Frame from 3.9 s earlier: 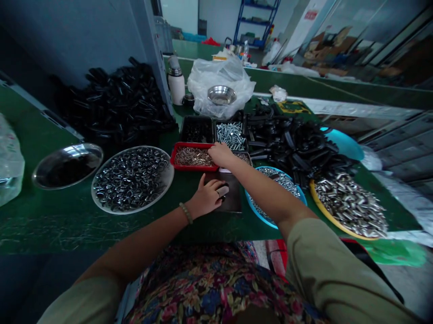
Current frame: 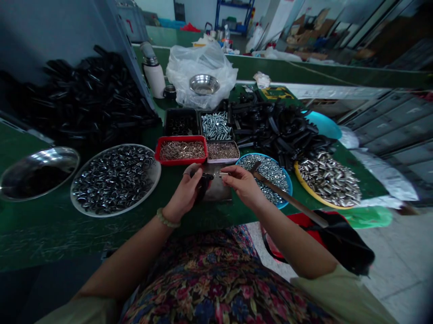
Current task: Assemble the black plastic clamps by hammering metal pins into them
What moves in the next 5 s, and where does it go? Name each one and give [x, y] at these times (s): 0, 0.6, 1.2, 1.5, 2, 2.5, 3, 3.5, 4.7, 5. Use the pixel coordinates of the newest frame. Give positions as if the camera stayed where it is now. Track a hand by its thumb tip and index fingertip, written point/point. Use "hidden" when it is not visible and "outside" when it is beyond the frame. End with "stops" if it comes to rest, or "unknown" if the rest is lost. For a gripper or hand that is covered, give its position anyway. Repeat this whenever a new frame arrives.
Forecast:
short black plastic clamp body: [204, 184] [199, 180] [202, 173] [205, 181] [206, 192] [209, 189] [212, 188] hidden [209, 188] [209, 188]
shiny metal sleeve: [221, 175] [212, 179] [211, 171] [199, 160] [210, 176] [217, 181] [218, 181] hidden [216, 183] [217, 183]
long curved black plastic clamp lever: hidden hidden [276, 125] [277, 145] [247, 181] [244, 207] [229, 205] [203, 177] [211, 177] [209, 177]
left hand: [201, 169]/[201, 166] [210, 182]/[206, 171] [213, 178]/[208, 175] [203, 164]/[203, 167] [215, 182]/[213, 176] [221, 186]/[219, 184] [222, 186]/[220, 185] [207, 192]/[215, 186] [205, 178]/[210, 166] [204, 179]/[211, 165]
right hand: [222, 177]/[222, 172] [218, 180]/[214, 177] [267, 137]/[275, 132] [273, 136]/[277, 134] [250, 173]/[244, 169] [230, 176]/[232, 189] [225, 176]/[223, 190] [199, 149]/[199, 149] [223, 178]/[223, 180] [221, 179]/[222, 181]

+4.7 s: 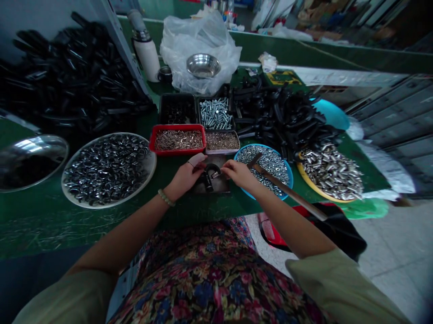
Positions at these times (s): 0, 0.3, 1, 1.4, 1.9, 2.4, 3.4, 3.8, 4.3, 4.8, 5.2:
wooden-handled hammer: [280, 185] [280, 185] [279, 184] [244, 187] [237, 184] [253, 184] [280, 183] stops
short black plastic clamp body: [206, 180] [207, 180] [208, 181] [207, 183] [206, 181] [208, 170] [205, 173] [208, 176] stops
shiny metal sleeve: [214, 176] [215, 175] [215, 174] [214, 176] [214, 175] [217, 166] stops
long curved black plastic clamp lever: [208, 168] [207, 168] [210, 167] [208, 168] [208, 167] [217, 183] stops
left hand: [203, 170]/[208, 158] [202, 170]/[209, 156] [207, 181]/[209, 174] [201, 183]/[208, 171] [202, 184]/[205, 169] [207, 175]/[207, 179] [216, 148]/[217, 147] [212, 171]/[211, 171] stops
right hand: [222, 169]/[222, 172] [220, 171]/[221, 173] [260, 171]/[262, 163] [235, 175]/[230, 169] [231, 171]/[226, 165] [244, 149]/[244, 146] [236, 140]/[231, 139] [224, 162]/[222, 163] [218, 161]/[216, 163] [217, 165]/[216, 166] [242, 161]/[238, 154]

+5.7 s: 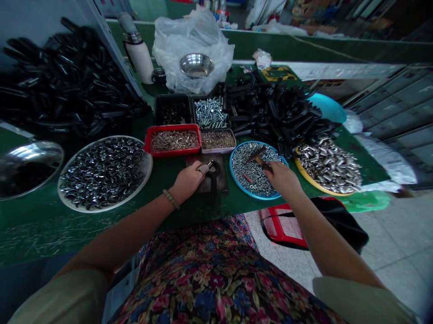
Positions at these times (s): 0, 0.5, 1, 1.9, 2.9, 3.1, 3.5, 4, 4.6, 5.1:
wooden-handled hammer: [277, 180] [278, 179] [278, 179] [278, 179] [279, 178] [278, 175] [234, 168] [234, 165] [229, 185] [249, 179]
left hand: [205, 174]/[204, 173] [198, 164]/[199, 163] [198, 171]/[200, 171] [199, 175]/[203, 174] [207, 179]/[208, 174] [205, 183]/[208, 174] [205, 182]/[207, 175] [203, 182]/[207, 174] [199, 137]/[199, 138] [214, 133]/[215, 136]
right hand: [267, 169]/[267, 164] [250, 175]/[250, 175] [219, 161]/[218, 163] [221, 156]/[217, 158] [264, 171]/[267, 165] [267, 170]/[267, 162] [228, 167]/[223, 154] [232, 164]/[227, 150] [225, 183]/[219, 172] [245, 175]/[243, 163]

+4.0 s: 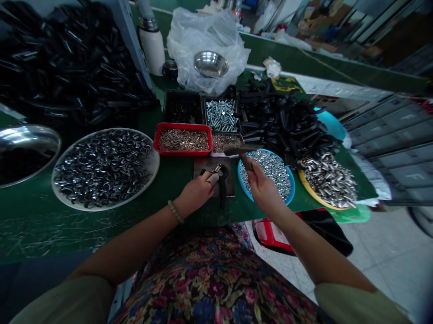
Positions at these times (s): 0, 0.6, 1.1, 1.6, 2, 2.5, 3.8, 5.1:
wooden-handled hammer: [254, 176] [245, 195] [264, 190] [266, 194] [263, 196] [259, 195] [292, 196] [292, 196]
left hand: [213, 187]/[217, 180] [215, 140]/[212, 141] [227, 138]/[225, 140] [222, 170]/[222, 171] [221, 176]/[216, 176] [219, 177]/[216, 177] [216, 176]/[217, 177] [215, 177]/[216, 175]
right hand: [248, 173]/[243, 158] [238, 191]/[231, 179] [259, 185]/[256, 172] [262, 188]/[258, 176] [257, 190]/[252, 179] [254, 191]/[250, 178] [238, 174]/[235, 175] [223, 161]/[223, 164]

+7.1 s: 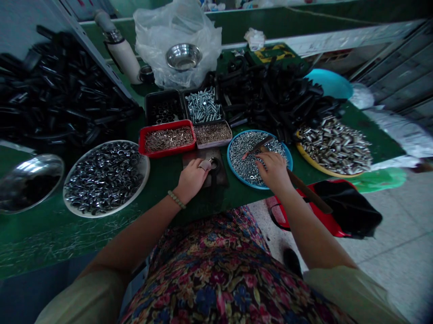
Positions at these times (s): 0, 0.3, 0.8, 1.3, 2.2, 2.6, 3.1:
wooden-handled hammer: [287, 174] [287, 173] [255, 176] [223, 177] [256, 180] stops
short black plastic clamp body: hidden [206, 170] [197, 169] [194, 170] [199, 173] [201, 175] [202, 168]
shiny metal sleeve: [212, 160] [210, 161] [206, 162] [202, 165] [205, 163] [203, 165] [209, 157]
long curved black plastic clamp lever: [214, 178] [214, 177] [213, 177] [209, 181] [215, 171] [216, 173] [223, 176]
left hand: [210, 169]/[207, 167] [208, 175]/[210, 171] [201, 188]/[200, 175] [199, 191]/[203, 181] [126, 163]/[126, 160] unknown
right hand: [257, 161]/[255, 157] [260, 161]/[259, 157] [243, 166]/[237, 155] [213, 170]/[209, 161] [214, 179]/[220, 179] [211, 177]/[217, 175] [218, 171]/[225, 180]

